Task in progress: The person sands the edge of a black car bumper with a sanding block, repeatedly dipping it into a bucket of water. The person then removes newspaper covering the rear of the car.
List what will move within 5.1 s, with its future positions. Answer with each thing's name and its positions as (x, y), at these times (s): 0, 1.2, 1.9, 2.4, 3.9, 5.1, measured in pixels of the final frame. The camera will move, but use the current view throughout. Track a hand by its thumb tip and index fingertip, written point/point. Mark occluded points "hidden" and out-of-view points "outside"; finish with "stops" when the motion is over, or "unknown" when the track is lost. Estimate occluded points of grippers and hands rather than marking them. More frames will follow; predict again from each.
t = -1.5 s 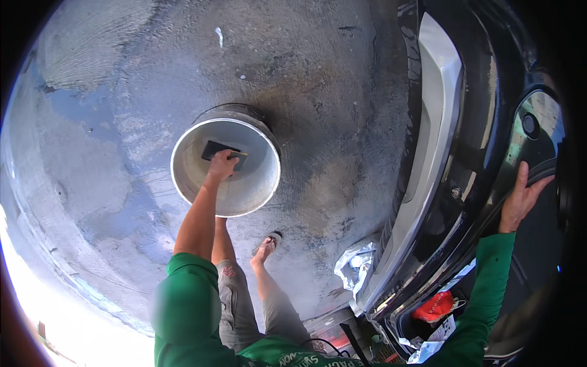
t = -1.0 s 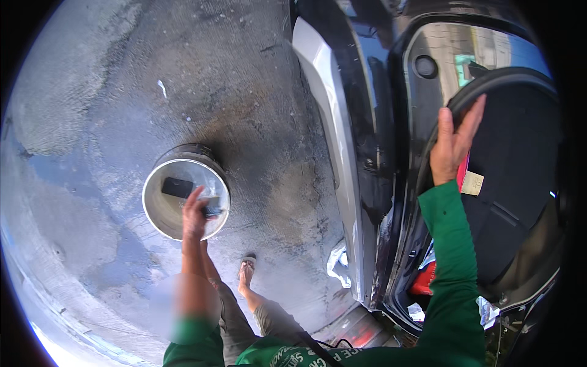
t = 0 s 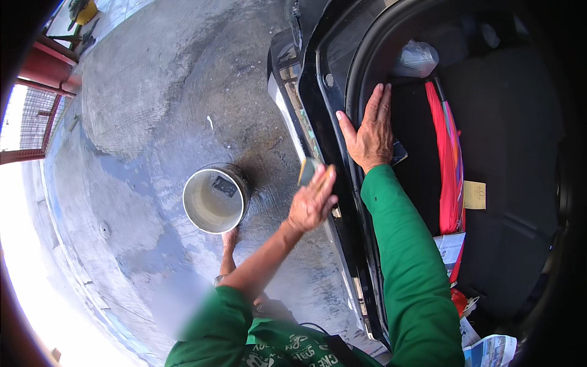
dark sanding block with yellow backing: (311, 173) (257, 61) (270, 60) (270, 38) (309, 136) (295, 124)
left hand: (335, 194)/(330, 164) (269, 55)/(270, 51) (289, 66)/(288, 51) (287, 37)/(287, 39) (335, 160)/(332, 139) (325, 148)/(327, 129)
right hand: (338, 112)/(382, 82) (346, 126)/(388, 96) (343, 124)/(386, 91) (341, 121)/(384, 88) (365, 266)/(395, 250) (366, 265)/(393, 250)

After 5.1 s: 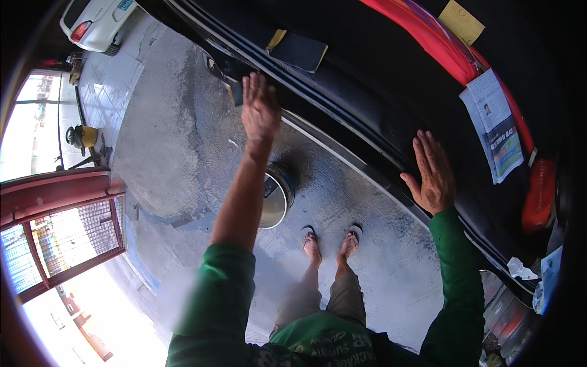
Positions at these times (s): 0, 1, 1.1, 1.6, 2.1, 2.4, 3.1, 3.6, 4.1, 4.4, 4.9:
dark sanding block with yellow backing: (240, 92) (337, 171) (309, 187) (273, 202) (327, 196) (282, 136) (284, 205) (293, 162) (326, 150) (381, 197) (381, 198)
left hand: (278, 90)/(271, 77) (349, 191)/(350, 171) (320, 201)/(321, 188) (274, 197)/(275, 198) (320, 188)/(331, 188) (282, 150)/(279, 125) (281, 204)/(282, 201) (285, 163)/(290, 154) (344, 128)/(317, 127) (408, 175)/(369, 171) (418, 180)/(377, 171)
right hand: (406, 174)/(419, 137) (410, 172)/(421, 137) (420, 174)/(431, 139) (471, 177)/(489, 140) (391, 212)/(395, 186) (337, 146)/(327, 118) (418, 199)/(408, 180) (395, 183)/(373, 162) (347, 114)/(324, 91) stops

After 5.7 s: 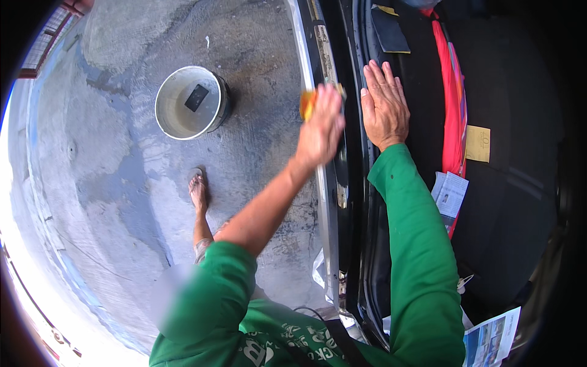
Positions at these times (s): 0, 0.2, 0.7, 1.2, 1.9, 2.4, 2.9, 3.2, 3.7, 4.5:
dark sanding block with yellow backing: (316, 103) (317, 104) (292, 21) (291, 14) (299, 70) (295, 78) (322, 148) (332, 225) (321, 132) (340, 285)
left hand: (341, 125)/(336, 97) (349, 120)/(338, 91) (326, 27)/(312, 8) (326, 13)/(303, 1) (328, 71)/(305, 59) (328, 69)/(304, 62) (353, 159)/(335, 129) (346, 247)/(355, 233) (358, 174)/(361, 153) (344, 293)/(351, 282)
right hand: (363, 88)/(364, 64) (364, 92)/(365, 67) (362, 99)/(363, 72) (367, 115)/(367, 90) (367, 113)/(367, 88) (363, 97)/(364, 70) (360, 236)/(372, 215) (361, 239)/(372, 218) (364, 236)/(376, 215) (364, 233)/(383, 214)

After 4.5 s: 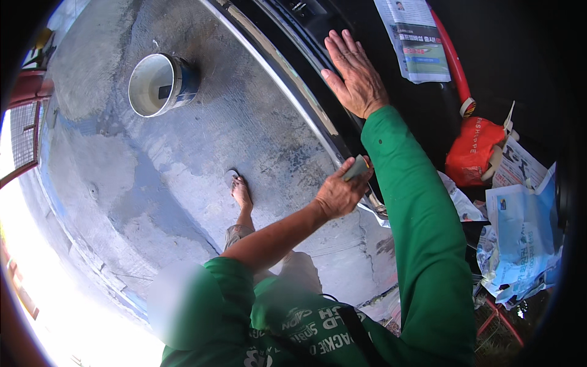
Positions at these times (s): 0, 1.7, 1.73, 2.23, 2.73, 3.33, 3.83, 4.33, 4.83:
dark sanding block with yellow backing: (356, 169) (256, 59) (258, 61) (255, 60) (340, 175) (360, 209) (348, 182) (340, 160) (322, 137)
left hand: (366, 179)/(369, 162) (297, 47)/(261, 43) (287, 38)/(252, 36) (281, 33)/(253, 36) (375, 169)/(340, 154) (392, 207)/(360, 190) (382, 178)/(348, 160) (383, 170)/(348, 149) (360, 131)/(320, 115)
right hand: (327, 73)/(331, 40) (348, 96)/(342, 67) (346, 96)/(340, 67) (352, 94)/(347, 66) (355, 92)/(350, 64) (349, 86)/(346, 60) stops

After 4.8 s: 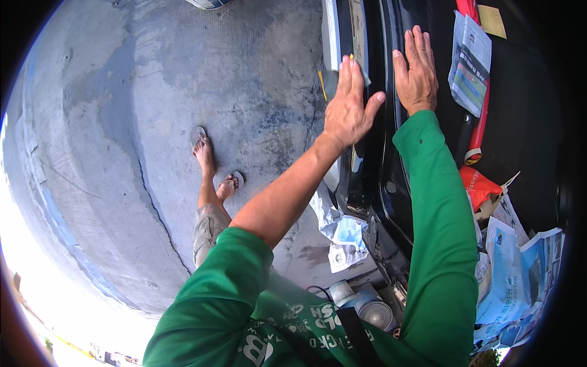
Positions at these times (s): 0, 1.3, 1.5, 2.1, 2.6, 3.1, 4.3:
dark sanding block with yellow backing: (339, 81) (341, 113) (339, 38) (346, 95) (344, 58) (351, 23) hidden
left hand: (384, 96)/(350, 60) (382, 139)/(360, 97) (383, 64)/(360, 28) (371, 122)/(371, 90) (376, 84)/(376, 60) (375, 52)/(382, 37) unknown

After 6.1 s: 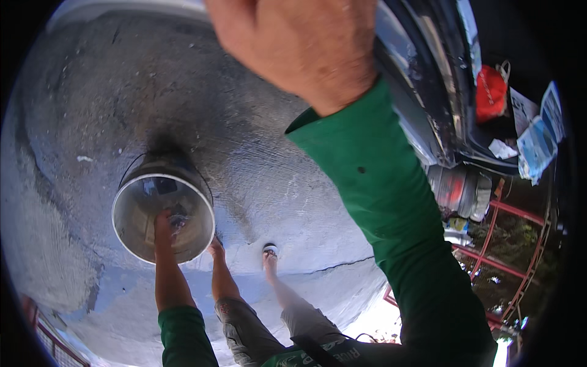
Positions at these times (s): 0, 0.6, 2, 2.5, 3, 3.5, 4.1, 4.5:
dark sanding block with yellow backing: (174, 222) (442, 146) (435, 133) (427, 139) (431, 147) (436, 156) (430, 145) (427, 142)
left hand: (170, 210)/(178, 208) (443, 150)/(438, 140) (435, 130)/(454, 127) (438, 137)/(454, 129) (439, 135)/(454, 132) (442, 138)/(451, 137) (442, 130)/(453, 130) (443, 129)/(453, 129)

